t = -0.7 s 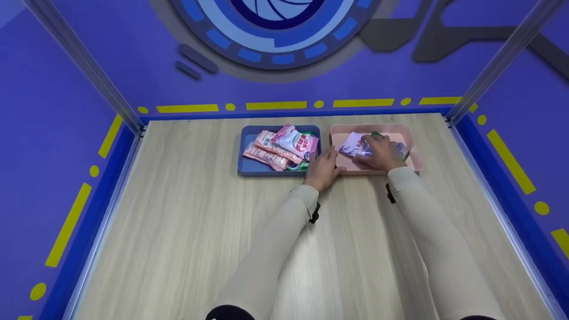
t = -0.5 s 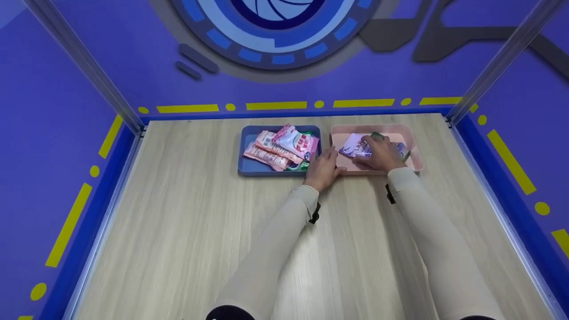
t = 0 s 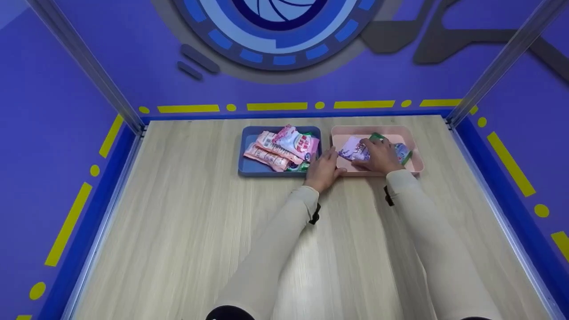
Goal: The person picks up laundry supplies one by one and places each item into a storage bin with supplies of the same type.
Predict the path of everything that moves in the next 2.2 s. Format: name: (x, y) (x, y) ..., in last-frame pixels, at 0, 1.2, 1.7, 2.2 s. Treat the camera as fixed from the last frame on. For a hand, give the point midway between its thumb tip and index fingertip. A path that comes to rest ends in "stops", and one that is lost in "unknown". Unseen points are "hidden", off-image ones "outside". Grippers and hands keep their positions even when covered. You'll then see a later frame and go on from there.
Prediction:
right hand: (361, 155) (372, 161) (382, 179) (390, 191)

